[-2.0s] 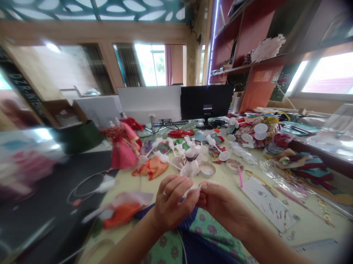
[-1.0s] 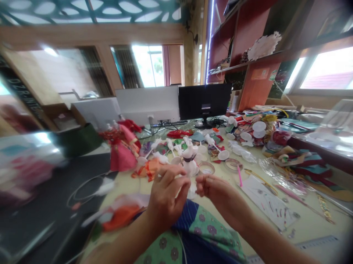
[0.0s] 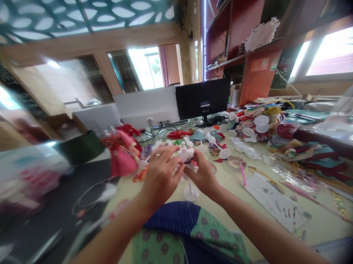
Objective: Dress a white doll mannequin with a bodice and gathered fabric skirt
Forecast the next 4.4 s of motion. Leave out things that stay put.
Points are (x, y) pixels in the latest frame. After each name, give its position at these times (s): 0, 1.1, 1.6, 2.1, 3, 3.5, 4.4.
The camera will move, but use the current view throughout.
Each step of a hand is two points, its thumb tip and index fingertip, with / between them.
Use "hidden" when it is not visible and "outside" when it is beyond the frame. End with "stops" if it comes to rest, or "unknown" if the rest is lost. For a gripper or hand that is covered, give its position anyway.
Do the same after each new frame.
left hand: (181, 163)/(182, 164) (182, 163)/(183, 165) (181, 162)/(184, 162) (181, 162)/(184, 155) (179, 162)/(176, 140) (179, 159)/(173, 136) (177, 156)/(169, 141)
right hand: (184, 167)/(188, 150) (184, 167)/(188, 151) (184, 166)/(188, 150) (184, 167)/(188, 148) (184, 162)/(184, 155) (184, 162)/(185, 156) (191, 169)/(185, 159)

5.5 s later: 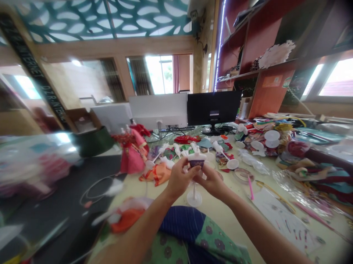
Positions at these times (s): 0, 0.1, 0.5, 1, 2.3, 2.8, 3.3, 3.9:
white doll mannequin with purple bodice: (196, 172) (195, 172) (184, 164) (176, 165) (174, 172) stops
navy and green floral fabric skirt: (190, 238) (190, 238) (190, 238) (190, 238) (190, 238) (190, 238) outside outside
left hand: (200, 166)/(197, 160) (199, 166)/(196, 160) (186, 156)/(184, 151) (177, 154)/(177, 152) (176, 173)/(174, 163) (159, 198)/(160, 190) (180, 262)/(185, 256) unknown
right hand: (192, 174)/(191, 167) (192, 175)/(192, 167) (194, 180)/(193, 168) (198, 194)/(194, 187) (196, 232)/(190, 222) (197, 243)/(190, 232) (190, 227)/(190, 230) (194, 224)/(190, 220)

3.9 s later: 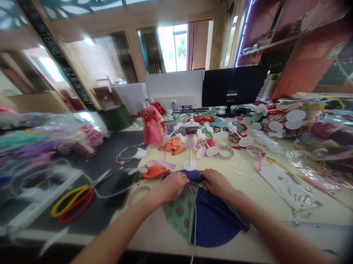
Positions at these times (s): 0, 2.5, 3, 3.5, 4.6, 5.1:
navy and green floral fabric skirt: (200, 205) (201, 205) (200, 203) (204, 204) (198, 187) (196, 186)
right hand: (205, 181)/(201, 178) (206, 191)/(204, 191) (216, 188)/(212, 183) (225, 176)/(223, 179) (203, 176)/(203, 181) (203, 192)/(197, 194)

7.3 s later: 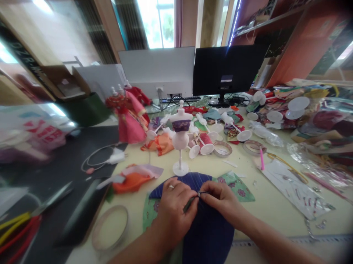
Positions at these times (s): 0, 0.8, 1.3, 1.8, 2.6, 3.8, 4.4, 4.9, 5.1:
left hand: (194, 197)/(198, 198) (193, 195)/(196, 201) (194, 196)/(196, 200) (187, 189)/(189, 195) (191, 199)/(193, 207) (196, 203)/(197, 211) (196, 205)/(198, 212) unknown
right hand: (200, 194)/(201, 199) (200, 197)/(200, 202) (200, 197)/(200, 201) (200, 196)/(201, 200) (207, 193)/(203, 187) (232, 143)/(230, 145) (220, 146)/(224, 148) (224, 147)/(223, 150) (228, 143)/(224, 144)

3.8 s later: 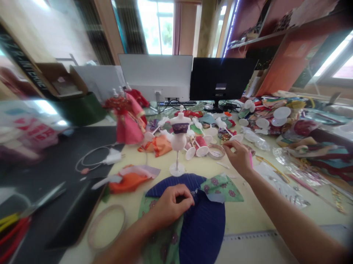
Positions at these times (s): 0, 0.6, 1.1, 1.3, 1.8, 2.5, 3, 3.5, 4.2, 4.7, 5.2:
right hand: (225, 146)/(223, 147) (214, 149)/(218, 151) (218, 149)/(217, 153) (222, 146)/(218, 147) (221, 149)/(218, 150) (221, 152)/(216, 145) (222, 153)/(221, 147) (208, 185)/(205, 177) (205, 195)/(199, 184) (205, 198)/(198, 187) (205, 200)/(200, 199)

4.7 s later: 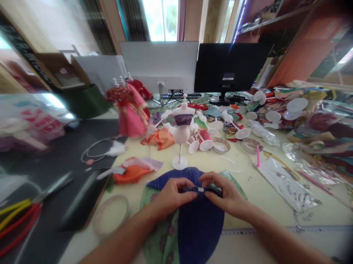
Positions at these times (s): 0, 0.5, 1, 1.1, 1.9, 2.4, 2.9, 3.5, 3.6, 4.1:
left hand: (199, 194)/(197, 192) (198, 190)/(195, 192) (195, 192)/(196, 192) (195, 193)/(197, 193) (197, 195)/(198, 197) (197, 194)/(197, 196) (196, 193)/(196, 195) (198, 196)/(198, 198) stops
right hand: (208, 192)/(200, 181) (208, 194)/(203, 193) (202, 194)/(199, 196) (203, 194)/(199, 196) (203, 192)/(202, 198) (205, 191)/(204, 197) (204, 192)/(199, 186) (202, 196)/(204, 200) stops

